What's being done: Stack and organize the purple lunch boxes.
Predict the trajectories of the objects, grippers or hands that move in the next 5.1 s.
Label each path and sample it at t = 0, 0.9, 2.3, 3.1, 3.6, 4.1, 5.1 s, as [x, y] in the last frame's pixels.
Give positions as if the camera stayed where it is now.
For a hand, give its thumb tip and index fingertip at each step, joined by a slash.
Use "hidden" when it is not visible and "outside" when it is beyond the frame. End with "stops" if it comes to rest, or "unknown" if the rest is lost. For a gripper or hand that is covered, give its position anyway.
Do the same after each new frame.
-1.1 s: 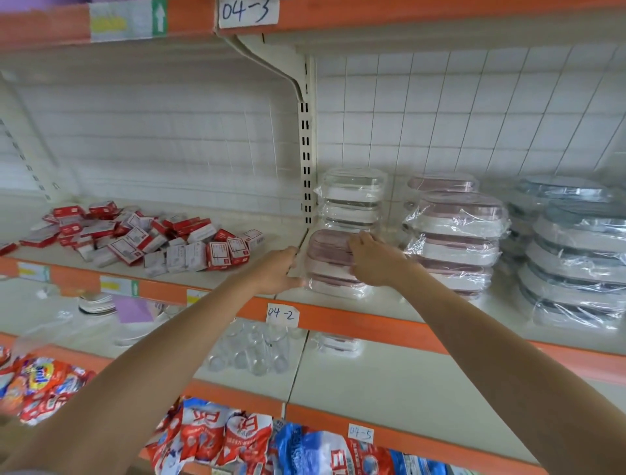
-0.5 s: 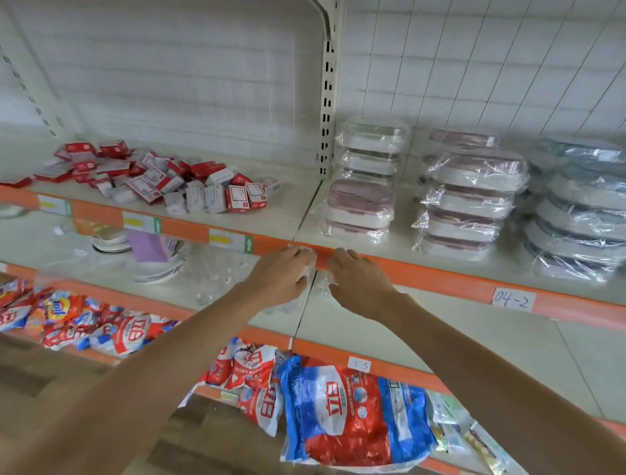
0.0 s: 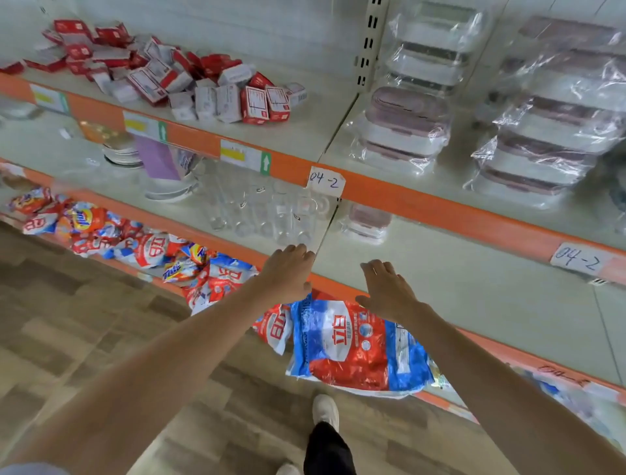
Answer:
wrapped purple-lid lunch box: [370, 216] [364, 217] [400, 298] [354, 286] [311, 221] [417, 82] [412, 99]
wrapped purple-lid lunch box: [366, 233] [366, 233] [366, 269] [318, 275] [249, 210] [291, 73] [424, 57]
left hand: [313, 276]/[311, 252] [337, 266]/[333, 244] [361, 283]/[368, 252] [318, 297]/[316, 256] [257, 243]/[238, 190] [305, 101]/[287, 31] [410, 77]/[411, 2]
right hand: [355, 293]/[362, 260] [360, 234]/[373, 210] [392, 319]/[416, 291] [345, 312]/[369, 277] [310, 263]/[334, 198] [415, 93]/[438, 51] [449, 75]/[458, 28]

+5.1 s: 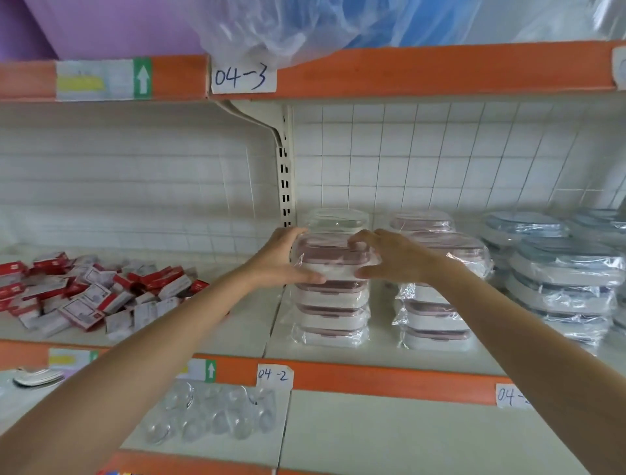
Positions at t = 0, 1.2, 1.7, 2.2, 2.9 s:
left hand: [324, 279]/[310, 227] [319, 312]/[309, 272] [311, 305]/[298, 280] [317, 312]/[310, 335] [406, 312]/[398, 309]
right hand: [352, 273]/[347, 240] [348, 315]/[367, 303] [375, 301]/[378, 280] [481, 334]/[482, 320] [467, 322]/[476, 322]

